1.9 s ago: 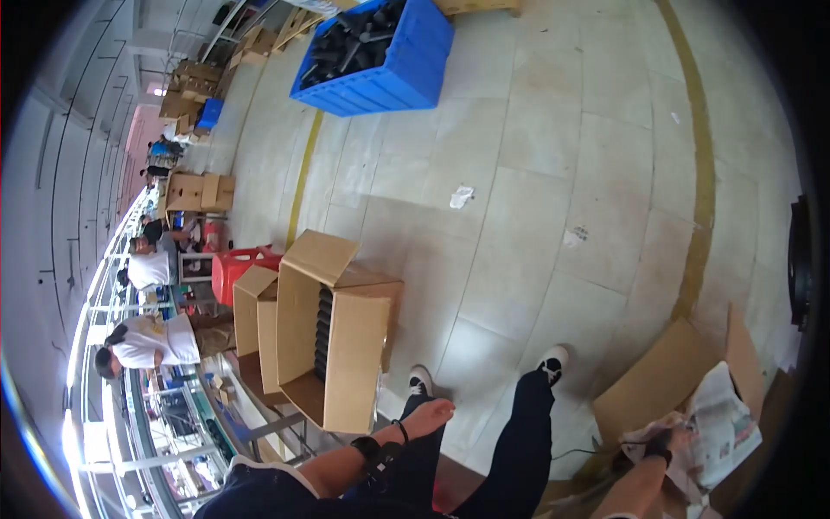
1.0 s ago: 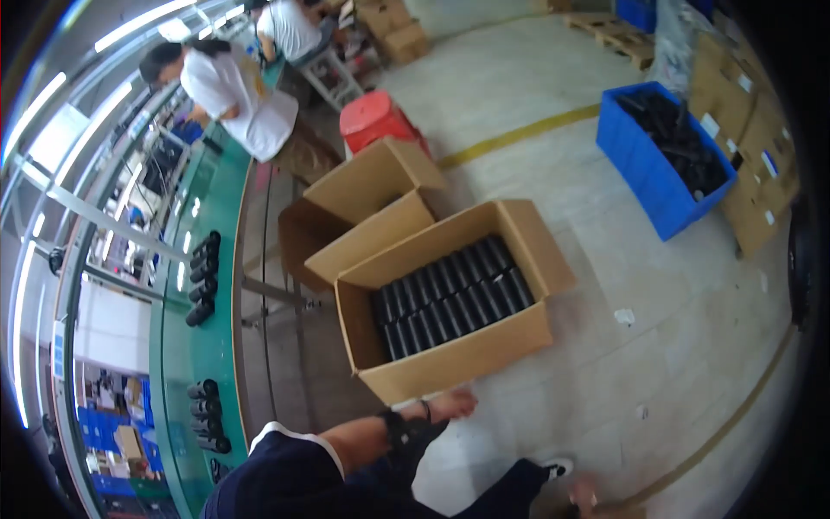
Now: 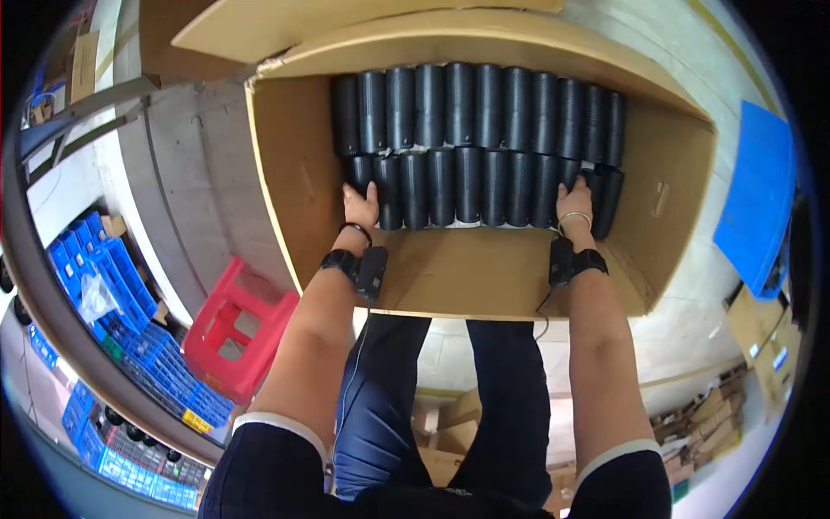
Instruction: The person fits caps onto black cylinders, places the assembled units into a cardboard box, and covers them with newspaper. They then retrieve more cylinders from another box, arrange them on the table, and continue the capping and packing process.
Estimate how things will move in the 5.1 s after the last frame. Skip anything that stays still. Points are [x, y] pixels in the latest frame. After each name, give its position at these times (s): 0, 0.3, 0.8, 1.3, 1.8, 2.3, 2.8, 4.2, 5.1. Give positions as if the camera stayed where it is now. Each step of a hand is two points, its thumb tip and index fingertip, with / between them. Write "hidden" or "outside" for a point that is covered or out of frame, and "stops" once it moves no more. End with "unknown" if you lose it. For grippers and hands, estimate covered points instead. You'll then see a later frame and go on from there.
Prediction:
bunch of black cylinders: [467, 187] [470, 189] [472, 192] [484, 195] [485, 194] [487, 197] [489, 203] [459, 396] [93, 412]
left hand: [376, 183]/[347, 179] [379, 185]/[352, 182] [419, 176]/[393, 167] [426, 186]/[413, 171] [452, 203]/[415, 163] [447, 199]/[445, 170] [453, 198]/[460, 185] [340, 485]/[381, 416] [104, 456]/[98, 443]
right hand: [560, 189]/[577, 180] [572, 190]/[595, 177] [536, 186]/[560, 169] [544, 202]/[558, 175] [539, 201]/[535, 175] [539, 204]/[529, 177] [534, 205]/[521, 187] [522, 407]/[500, 335] [56, 408]/[71, 386]

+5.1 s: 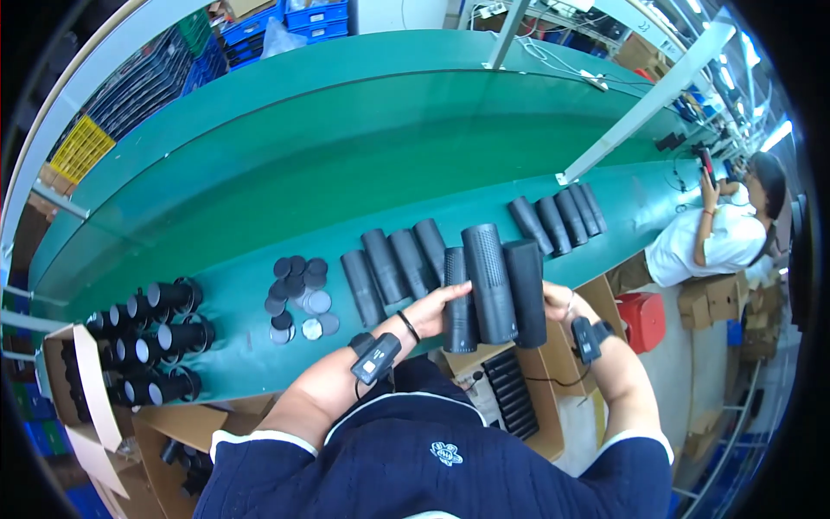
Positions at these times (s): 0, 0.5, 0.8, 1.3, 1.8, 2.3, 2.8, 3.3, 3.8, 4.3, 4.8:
bunch of black cylinders: [493, 291] [479, 245] [479, 243] [481, 246] [487, 240] [487, 239] [486, 241] [482, 241] [490, 234] stops
small row of black cylinders: [559, 219] [559, 219] [559, 219] [559, 219] [584, 205] [591, 201] [597, 199] [594, 209] stops
left hand: [466, 283]/[483, 288] [457, 234]/[468, 240] [452, 232]/[464, 238] [463, 240]/[461, 240] [466, 243]/[452, 242] [459, 242]/[447, 245] [450, 240]/[441, 247] [446, 251]/[418, 242] [450, 310]/[452, 288] [367, 411]/[366, 405] [377, 417]/[375, 412]
right hand: [531, 280]/[511, 280] [513, 225]/[498, 233] [520, 220]/[517, 229] [527, 223]/[533, 218] [558, 226]/[562, 213] [568, 235]/[577, 207] [575, 232]/[583, 203] [565, 253]/[575, 235] [519, 407]/[516, 408] [467, 388]/[466, 390] [474, 380]/[478, 381]

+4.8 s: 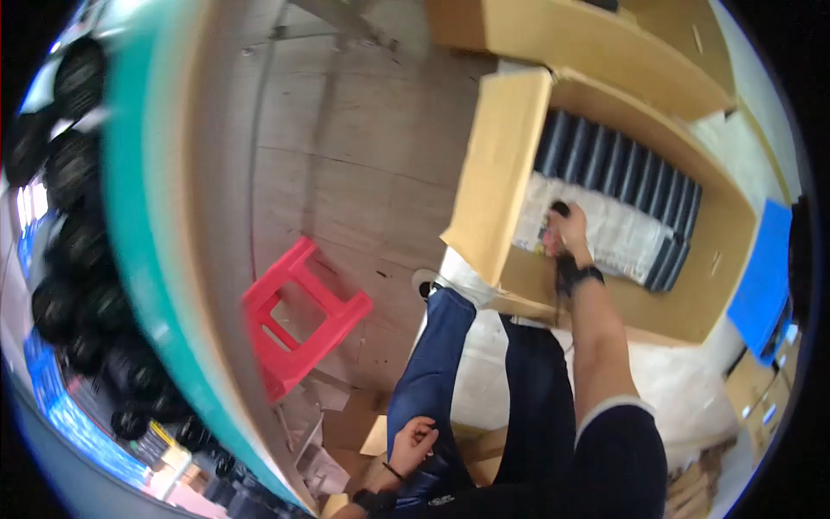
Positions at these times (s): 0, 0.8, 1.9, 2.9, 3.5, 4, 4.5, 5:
round black cap: [560, 209] [242, 505] hidden hidden hidden hidden hidden hidden
black cylinder: [201, 424] [201, 424] [190, 491] [229, 501] [182, 512] [194, 513] [184, 508] [98, 381]
black cylinder: [186, 391] [186, 391] [186, 391] [186, 391] [186, 391] [186, 391] [186, 391] [211, 413]
left hand: [434, 433]/[431, 424] [256, 475]/[252, 468] outside/[161, 497] [236, 514]/[212, 478] outside/[151, 513] outside/[168, 510] outside/[164, 500] [184, 413]/[173, 403]
right hand: [545, 212]/[552, 208] [258, 509]/[245, 501] [177, 503]/[163, 479] [210, 502]/[210, 491] [224, 517]/[198, 475] [231, 515]/[206, 481] [222, 502]/[182, 469] [106, 391]/[97, 346]

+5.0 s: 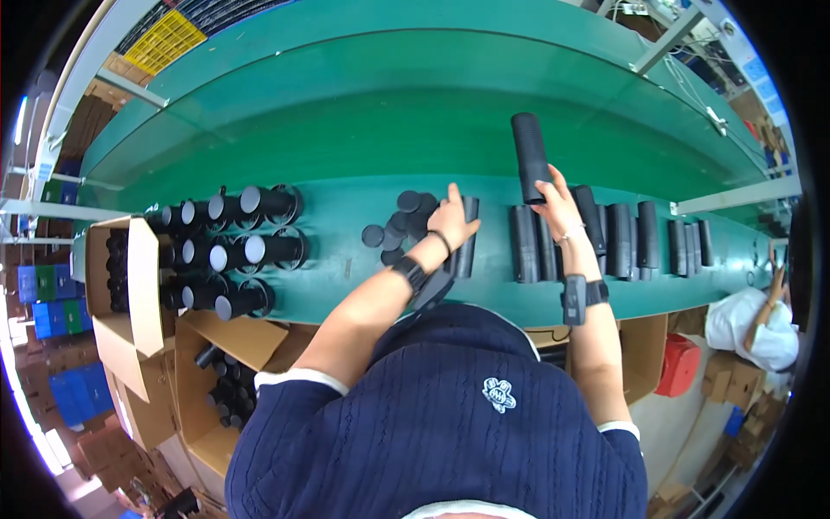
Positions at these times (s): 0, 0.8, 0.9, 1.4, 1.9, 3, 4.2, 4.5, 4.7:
black cylinder: [530, 158] [558, 163] stops
black cylinder: [466, 237] [435, 237] [445, 238] [461, 256] [486, 278] [487, 274] [492, 268] [492, 267] [476, 275]
round black cap: hidden [433, 240] [440, 242] [462, 246] [489, 279] [490, 274] [500, 267] [503, 265] [513, 280]
left hand: [479, 224]/[450, 186] [449, 261]/[442, 217] [456, 260]/[449, 216] [475, 269]/[459, 230] [491, 300]/[490, 258] [487, 294]/[493, 254] [493, 289]/[498, 251] [499, 290]/[498, 254] [482, 295]/[484, 257]
right hand: [537, 182]/[545, 165] [477, 213]/[461, 171] [461, 245]/[445, 191] [481, 262]/[477, 225] [499, 284]/[495, 257] [482, 294]/[496, 253] [490, 287]/[502, 244] [493, 286]/[502, 247] [503, 289]/[499, 256]

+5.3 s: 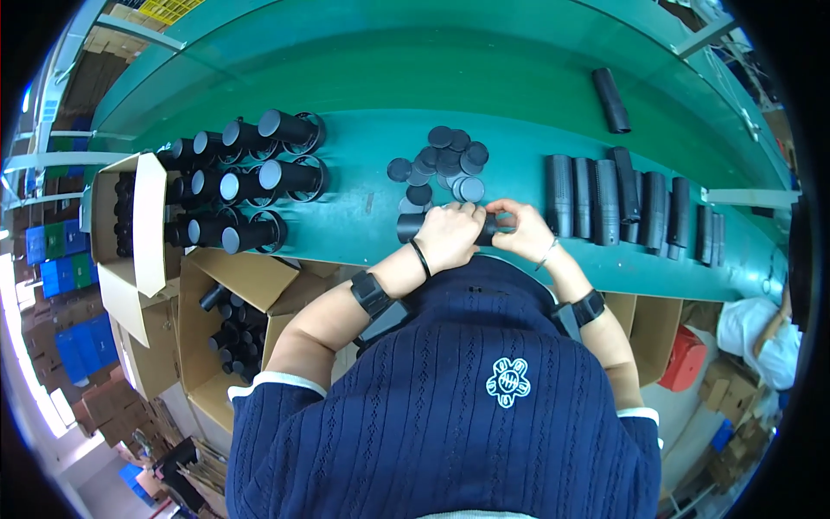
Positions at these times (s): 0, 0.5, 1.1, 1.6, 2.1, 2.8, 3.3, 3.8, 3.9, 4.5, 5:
black cylinder: [446, 228] [434, 227] [424, 229] [431, 237] [435, 233] [437, 240] stops
round black cap: [504, 224] [496, 183] [503, 177] stops
round black cap: [477, 153] [477, 153] [483, 155] [468, 201] [481, 203] [475, 225] [481, 225] [480, 225] [480, 225] stops
left hand: [472, 248]/[476, 215] [448, 242]/[437, 199] [452, 229]/[442, 194] [464, 245]/[466, 198] [468, 233]/[465, 192] [495, 253]/[484, 202] [497, 240]/[487, 206] [495, 239]/[487, 207] [496, 240]/[486, 207] [490, 246]/[483, 210] [493, 246]/[483, 210]
right hand: [495, 236]/[487, 212] [503, 168]/[496, 157] [493, 152]/[496, 149] [488, 192]/[465, 183] [501, 203]/[484, 184] [495, 242]/[484, 206] [497, 243]/[483, 209] stops

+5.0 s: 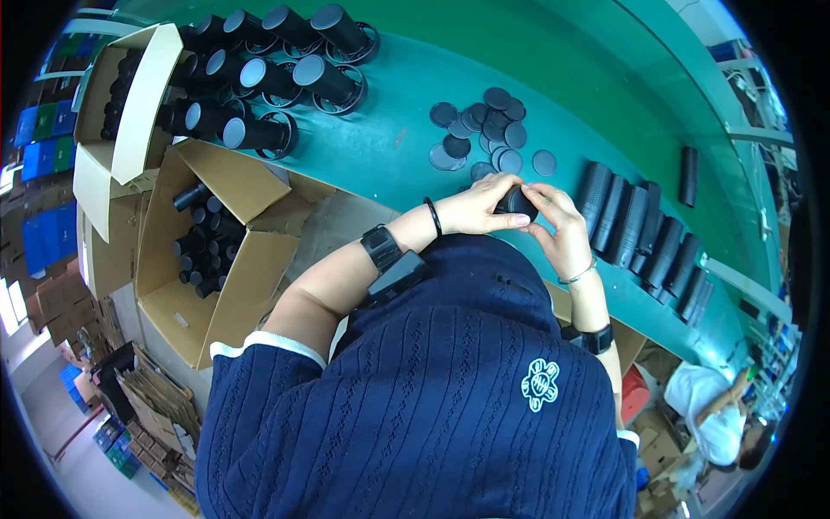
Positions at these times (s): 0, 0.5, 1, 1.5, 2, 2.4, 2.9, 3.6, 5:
black cylinder: [512, 204] [509, 204] [506, 202] [506, 204] [505, 194] [548, 171] [659, 110] [668, 131] [668, 131]
round black cap: [523, 202] [523, 204] [520, 203] [512, 204] [493, 200] [488, 125] hidden hidden hidden
black cylinder: [682, 265] [682, 265] [682, 265] [682, 265] [682, 265] [682, 265] [682, 265] [691, 256] [527, 203]
left hand: [524, 226]/[521, 187] [526, 228]/[523, 188] [524, 227]/[522, 188] [514, 222]/[519, 178] [505, 219]/[510, 164] [479, 105]/[505, 102] [430, 136]/[438, 134] [516, 130]/[524, 127] [537, 220]/[545, 185]
right hand: [526, 229]/[527, 188] [528, 229]/[527, 189] [527, 227]/[524, 189] [516, 215]/[517, 182] [498, 196]/[489, 183] [520, 205]/[527, 158] [622, 118]/[642, 115] [671, 272]/[693, 264] [550, 206]/[545, 187]

